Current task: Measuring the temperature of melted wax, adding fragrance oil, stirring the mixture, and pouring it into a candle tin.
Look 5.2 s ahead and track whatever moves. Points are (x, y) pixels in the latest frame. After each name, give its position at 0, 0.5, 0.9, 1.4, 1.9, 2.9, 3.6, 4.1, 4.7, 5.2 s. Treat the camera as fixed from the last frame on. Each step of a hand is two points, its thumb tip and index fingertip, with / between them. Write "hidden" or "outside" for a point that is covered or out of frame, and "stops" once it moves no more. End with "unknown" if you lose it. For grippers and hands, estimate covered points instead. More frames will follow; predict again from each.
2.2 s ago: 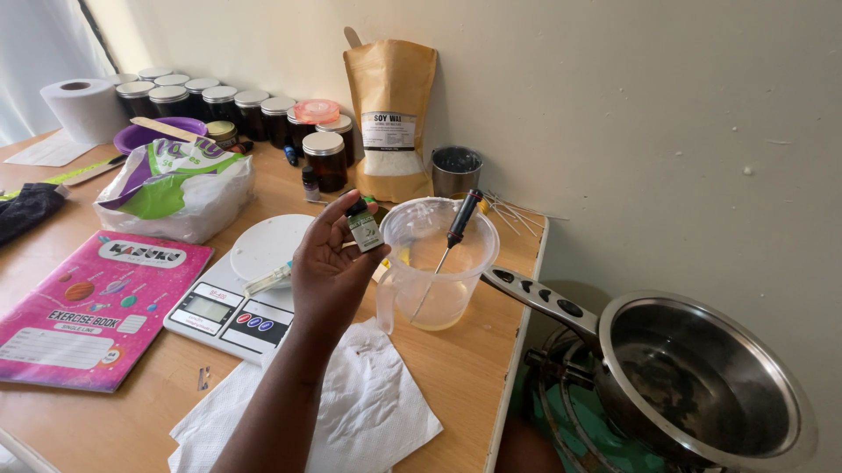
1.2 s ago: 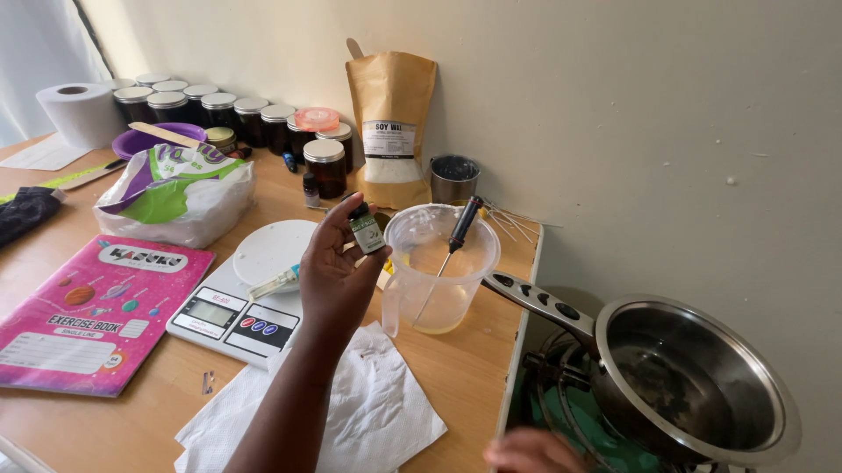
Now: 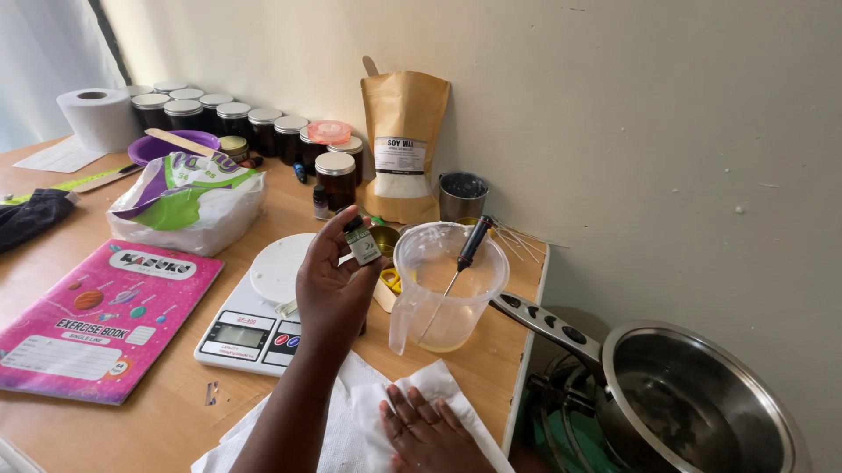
small fragrance oil bottle with green and white label: (363, 244) (357, 242) (360, 242) (367, 244) (343, 240) (326, 236) (326, 236) (322, 233) (327, 236) (343, 237)
small black bottle cap: (353, 225) (346, 222) (349, 223) (356, 224) (328, 221) (312, 219) (312, 219) (308, 217) (313, 218) (332, 218)
black-handled probe thermometer: (467, 255) (467, 255) (467, 255) (468, 252) (508, 207) (363, 410) stops
crumpled white paper towel: (428, 407) (417, 441) (415, 445) (442, 418) (442, 418) (455, 407) (416, 362) (424, 389) (411, 377) (416, 404)
left hand: (384, 262)/(355, 210) (378, 260)/(349, 208) (381, 260)/(350, 207) (387, 263)/(361, 211) (368, 257)/(331, 210) (350, 248)/(315, 208) (348, 249)/(315, 208) (346, 247)/(310, 206) (351, 248)/(317, 207) (368, 253)/(332, 205)
right hand: (391, 452)/(384, 404) (439, 444)/(420, 439) (376, 449)/(375, 441) (490, 235)/(481, 210) (538, 185)/(548, 167) (415, 461)/(403, 433) (363, 410)/(340, 367) (348, 425)/(379, 407) (349, 408)/(343, 395) (425, 365)/(432, 401)

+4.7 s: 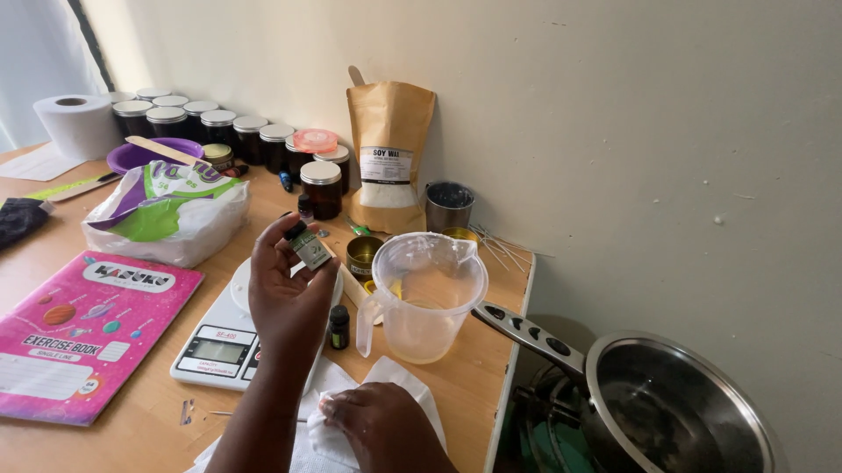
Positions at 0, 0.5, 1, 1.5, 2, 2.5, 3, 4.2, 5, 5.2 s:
small fragrance oil bottle with green and white label: (309, 248) (326, 249) (350, 254) (404, 300) (391, 330) (411, 332) (419, 346) (443, 353) (437, 347) (440, 343)
small black bottle cap: (295, 230) (314, 230) (340, 228) (399, 270) (385, 298) (403, 308) (412, 315) (434, 325) (420, 313) (389, 287)
crumpled white paper towel: (395, 392) (398, 421) (431, 396) (409, 403) stops
left hand: (334, 261)/(299, 219) (351, 265)/(314, 216) (373, 276)/(327, 211) (427, 350)/(400, 256) (368, 290)/(397, 277) (391, 295)/(419, 286) (405, 305)/(429, 321) (434, 321)/(449, 302) (431, 317)/(432, 296) (384, 281)/(383, 269)
right hand: (332, 424)/(326, 410) (409, 379)/(416, 416) (369, 389)/(357, 374) (405, 307)/(384, 296) (398, 331)/(377, 333) (405, 338)/(402, 308) (425, 340)/(407, 327) (463, 346)/(434, 350) (443, 362)/(452, 339) (445, 367)/(455, 339)

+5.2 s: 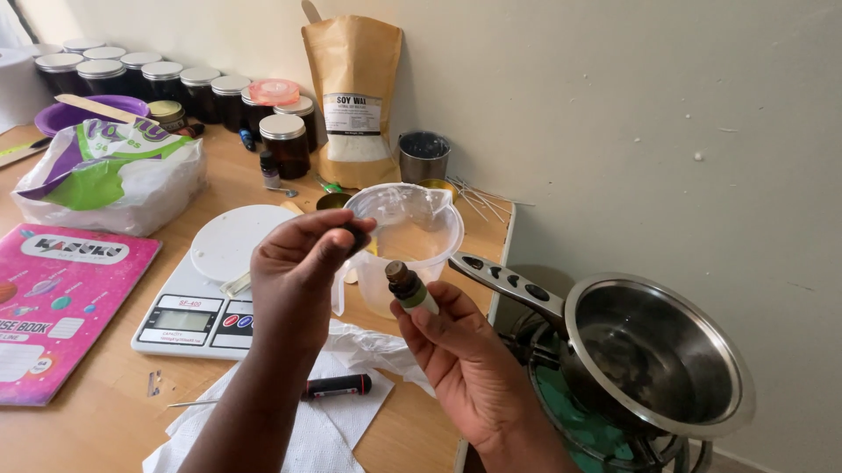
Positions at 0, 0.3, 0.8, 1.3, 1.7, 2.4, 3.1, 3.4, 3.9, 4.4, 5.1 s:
small fragrance oil bottle with green and white label: (414, 294) (451, 243) (446, 192) (439, 204) (440, 208) (429, 206) (459, 193) (399, 240) (386, 274) (395, 281) (382, 277)
small black bottle cap: (355, 238) (320, 224) (329, 225) (335, 225) (336, 219) (334, 218) (331, 210) (342, 212) (364, 238) (374, 247) (363, 241)
left hand: (347, 230)/(347, 218) (297, 208)/(317, 207) (314, 209)/(323, 207) (338, 220)/(331, 205) (349, 221)/(332, 201) (344, 219)/(330, 201) (332, 214)/(321, 199) (334, 220)/(330, 198) (364, 247)/(371, 211) (365, 256)/(379, 223) (348, 239)/(360, 216)
right hand: (421, 318)/(431, 290) (472, 260)/(474, 240) (449, 202)/(463, 174) (442, 214)/(452, 186) (445, 213)/(456, 188) (429, 208)/(436, 171) (469, 209)/(462, 200) (417, 261)/(418, 239) (414, 250)/(376, 289) (421, 261)/(374, 290) (426, 257)/(361, 315)

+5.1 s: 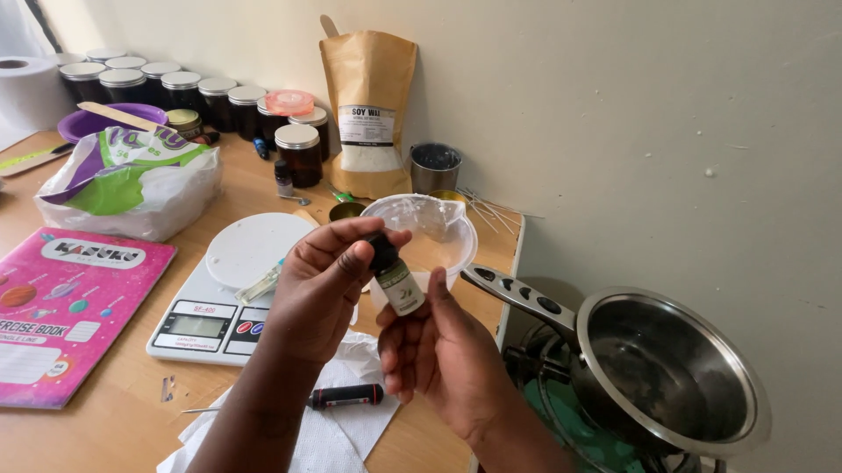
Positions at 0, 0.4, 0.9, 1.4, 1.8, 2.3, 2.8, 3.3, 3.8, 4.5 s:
small fragrance oil bottle with green and white label: (399, 286) (401, 294) (412, 252) (495, 248) (484, 248) (470, 247) stops
small black bottle cap: (380, 251) (386, 262) (442, 223) (498, 233) (489, 233) (475, 233) stops
clear plastic measuring jug: (424, 243) (424, 243) (424, 243) (424, 243) (408, 257) (350, 192) (309, 178) (277, 173) (286, 177) (338, 200)
gold candle tin with label: (346, 213) (346, 213) (346, 213) (346, 213) (346, 213) (346, 213) (362, 228) (373, 238) (382, 246) (411, 294)
left hand: (367, 249)/(379, 226) (369, 265)/(385, 236) (321, 226)/(346, 195) (401, 258)/(360, 244) (392, 270)/(372, 280) (297, 197)/(298, 222) (261, 194)/(254, 231) (249, 193)/(250, 225) (254, 195)/(250, 225) (284, 202)/(270, 237)
right hand: (443, 268)/(378, 324) (429, 268)/(386, 319) (416, 258)/(404, 236) (490, 259)/(494, 239) (493, 227)/(492, 213) (520, 230)/(520, 212) (438, 274)/(428, 270) (360, 235)/(355, 229) (395, 261)/(390, 257) (455, 336)/(442, 334)

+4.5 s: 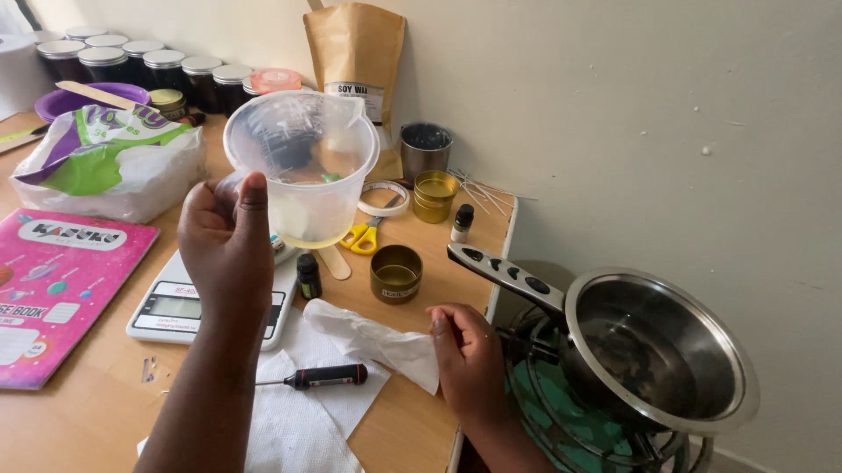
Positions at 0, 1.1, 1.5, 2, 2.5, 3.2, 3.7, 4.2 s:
clear plastic measuring jug: (304, 168) (324, 173) (306, 160) (311, 162) (319, 165) (323, 171) (331, 168) (333, 175)
left hand: (255, 175)/(243, 213) (256, 177)/(246, 209) (243, 172)/(234, 205) (236, 173)/(232, 199) (246, 173)/(234, 205) (259, 175)/(242, 209) (255, 172)/(252, 198) (268, 171)/(252, 207)

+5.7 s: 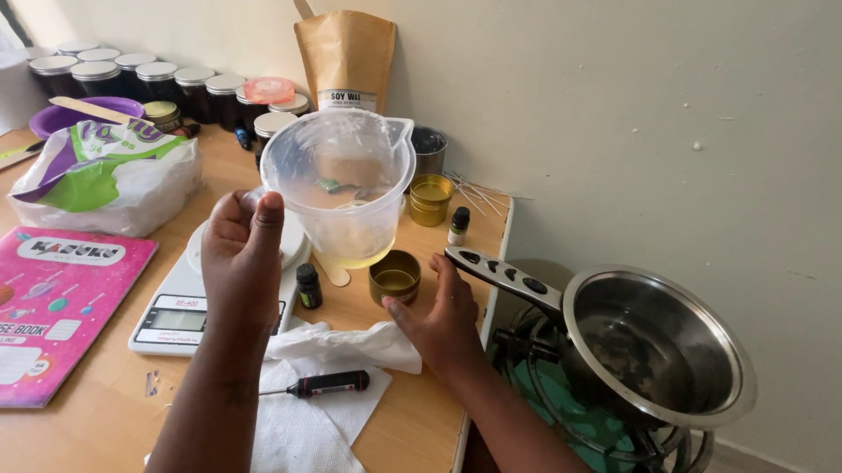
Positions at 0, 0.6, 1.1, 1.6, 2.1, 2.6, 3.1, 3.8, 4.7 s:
clear plastic measuring jug: (342, 188) (331, 189) (343, 196) (341, 204) (329, 170) (319, 201) (334, 212) (340, 213) (346, 208)
left hand: (270, 191)/(273, 217) (263, 193)/(270, 220) (262, 191)/(273, 219) (263, 181)/(262, 212) (263, 106)/(257, 139) (299, 127)/(279, 151) (336, 146)/(312, 163) (351, 140)/(328, 155) (373, 142)/(344, 156)
right hand: (388, 305)/(435, 258) (385, 301)/(422, 263) (385, 302)/(423, 260) (386, 302)/(420, 256) (385, 300)/(422, 253) (381, 299)/(414, 252) stops

